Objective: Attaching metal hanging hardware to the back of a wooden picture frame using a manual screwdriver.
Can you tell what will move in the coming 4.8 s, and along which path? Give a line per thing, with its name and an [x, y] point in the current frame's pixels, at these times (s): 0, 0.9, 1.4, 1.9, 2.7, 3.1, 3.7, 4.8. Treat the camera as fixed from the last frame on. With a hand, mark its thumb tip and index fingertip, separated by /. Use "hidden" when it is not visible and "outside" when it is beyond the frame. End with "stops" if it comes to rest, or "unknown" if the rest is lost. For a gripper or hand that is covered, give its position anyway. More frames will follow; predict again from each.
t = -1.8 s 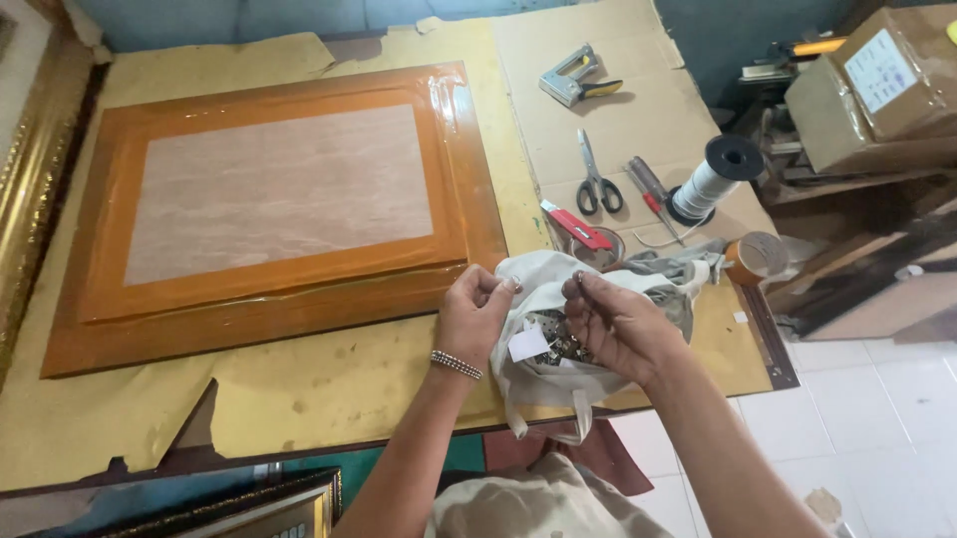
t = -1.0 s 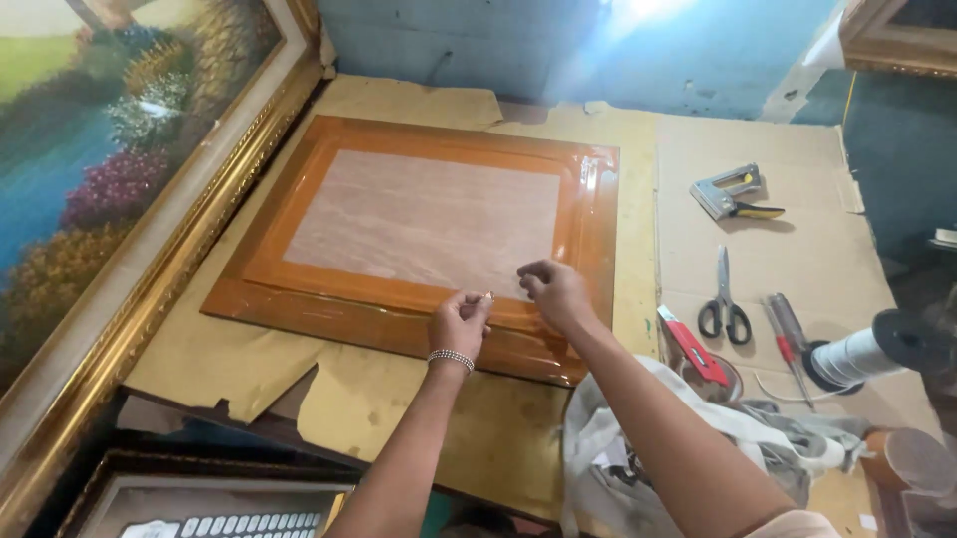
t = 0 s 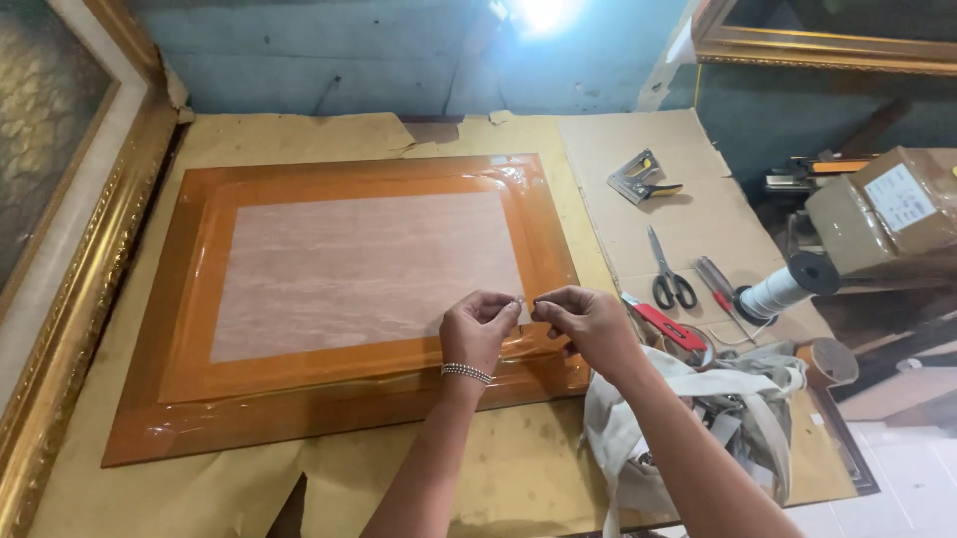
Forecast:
red and clear-handled screwdriver: [722, 299] [722, 299] [695, 263] [677, 249] [656, 244] [606, 271] [641, 282] [642, 278]
small metal D-ring hanger: [519, 302] [627, 295] [654, 289] [617, 265] [569, 270] [552, 261] [556, 241] hidden
left hand: [521, 308]/[518, 301] [627, 298]/[622, 295] [656, 294]/[649, 293] [616, 266]/[613, 267] [569, 269]/[565, 270] [554, 261]/[548, 264] [561, 241]/[557, 243] [577, 281]/[583, 279]
right hand: [539, 310]/[538, 305] [684, 278]/[679, 275] [713, 271]/[708, 275] [685, 222]/[675, 237] [707, 197]/[683, 211] [625, 260]/[614, 246] [661, 291]/[654, 282] [668, 293]/[654, 274]

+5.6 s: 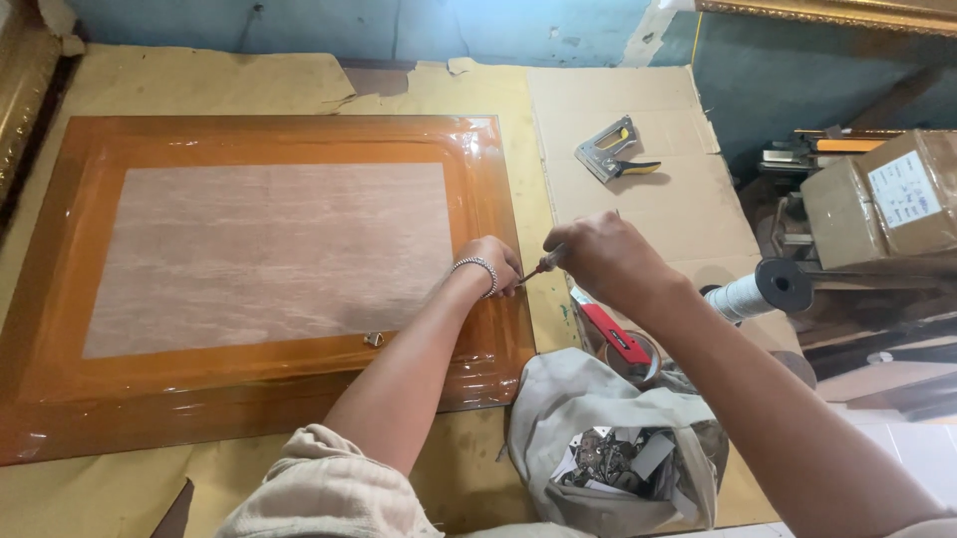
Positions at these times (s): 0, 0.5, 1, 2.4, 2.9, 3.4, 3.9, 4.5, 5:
left hand: [514, 280]/[521, 281] [514, 284]/[520, 280] [516, 288]/[517, 280] [521, 326]/[519, 292] stops
right hand: [564, 253]/[552, 247] [551, 258]/[573, 232] [537, 258]/[573, 259] [536, 239]/[569, 245] [570, 265]/[530, 234] [563, 258]/[539, 262] [552, 258]/[540, 251] [543, 237]/[553, 236] [528, 253]/[554, 203]

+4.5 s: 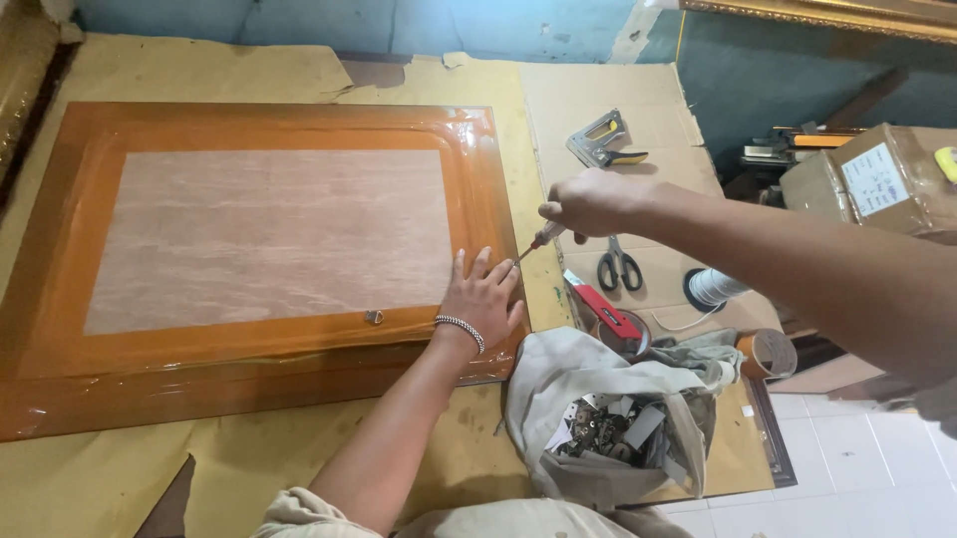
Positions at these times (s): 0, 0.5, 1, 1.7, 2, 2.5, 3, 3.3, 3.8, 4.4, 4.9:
right hand: [539, 213]/[549, 215] [526, 227]/[549, 183] [575, 241]/[527, 215] [552, 210]/[570, 228] [552, 244]/[539, 248] [538, 227]/[530, 230] [540, 226]/[564, 237] [551, 242]/[536, 252] [540, 229]/[531, 231] [548, 235]/[567, 214] [544, 246]/[549, 203]

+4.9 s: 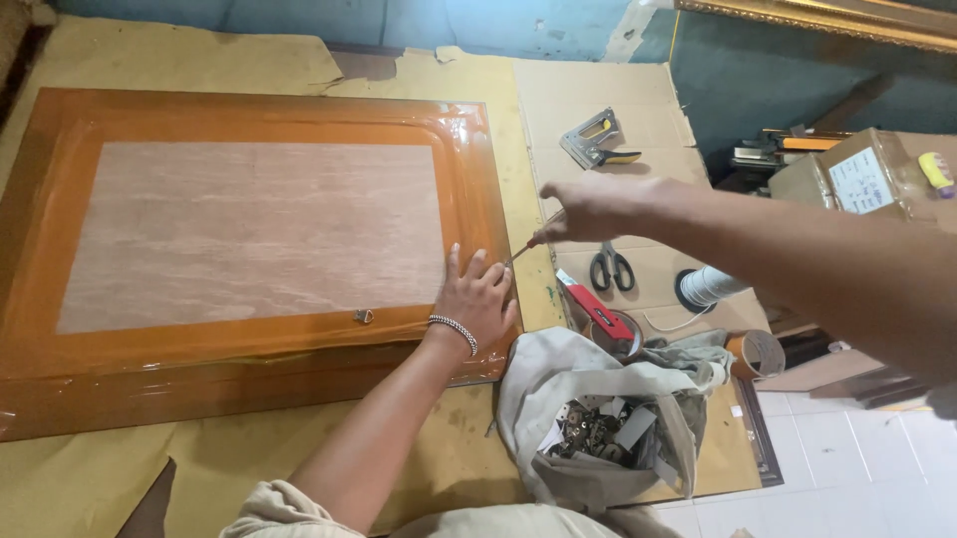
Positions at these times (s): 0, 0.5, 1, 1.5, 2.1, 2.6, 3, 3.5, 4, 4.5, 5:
red and clear-handled screwdriver: [538, 238] [537, 244] [550, 256] [487, 259] [423, 301] [524, 333] [519, 340] [489, 340] [455, 323] [155, 343] outside
small metal D-ring hanger: [363, 315] [363, 315] [363, 315] [363, 320] [367, 327] [445, 341] [461, 363] [442, 377] [259, 332] outside outside
small screw: hidden hidden hidden [438, 313] [453, 330] [467, 346] [470, 364] [445, 367] hidden hidden hidden
left hand: [512, 305]/[507, 273] [513, 305]/[505, 274] [511, 292]/[509, 263] [360, 330]/[360, 310] [371, 336]/[370, 332] [447, 344]/[440, 333] [461, 365]/[459, 353] [439, 378]/[441, 366] [263, 339]/[256, 328] outside outside
right hand: [536, 246]/[541, 202] [536, 237]/[554, 208] [567, 248]/[580, 263] [477, 301]/[477, 300] [434, 322]/[448, 317] [477, 359]/[478, 346] [479, 371]/[473, 356] [446, 375]/[450, 358] [459, 310]/[449, 313] [136, 347]/[150, 349] outside/[24, 373]

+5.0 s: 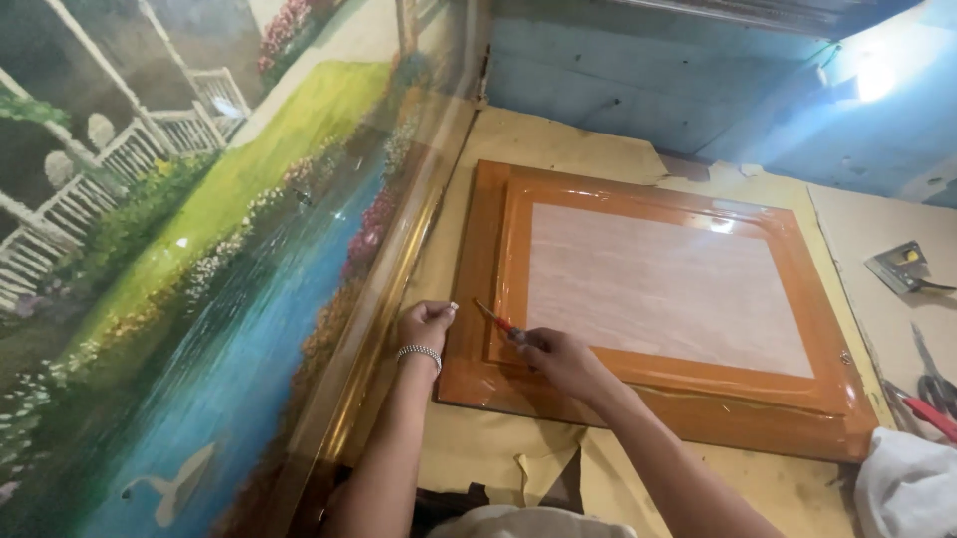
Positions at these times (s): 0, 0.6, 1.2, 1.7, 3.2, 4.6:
red and clear-handled screwdriver: [508, 329] [503, 306] [502, 306] [529, 298] [511, 311] [474, 257]
small metal D-ring hanger: [452, 306] [456, 297] [455, 293] [505, 284] [462, 278] [457, 293]
left hand: [455, 309]/[452, 305] [458, 301]/[453, 293] [457, 299]/[454, 291] [507, 290]/[509, 282] [465, 284]/[463, 278] [455, 294]/[456, 289]
right hand: [522, 351]/[521, 341] [524, 324]/[514, 304] [522, 327]/[512, 306] [538, 327]/[541, 303] [520, 330]/[516, 308] [477, 258]/[480, 264]

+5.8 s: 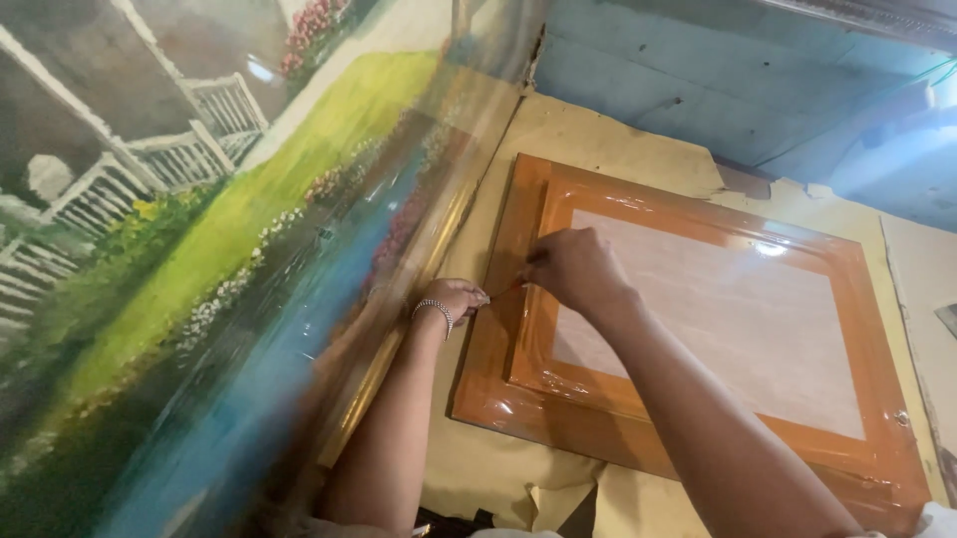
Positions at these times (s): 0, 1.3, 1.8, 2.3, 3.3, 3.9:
red and clear-handled screwdriver: [525, 278] [547, 296] [540, 289] [516, 280] [504, 278] [509, 284]
right hand: [526, 273]/[528, 262] [565, 299]/[566, 283] [554, 296]/[547, 280] [521, 279]/[511, 278] [517, 277]/[503, 280] [504, 280]/[538, 262]

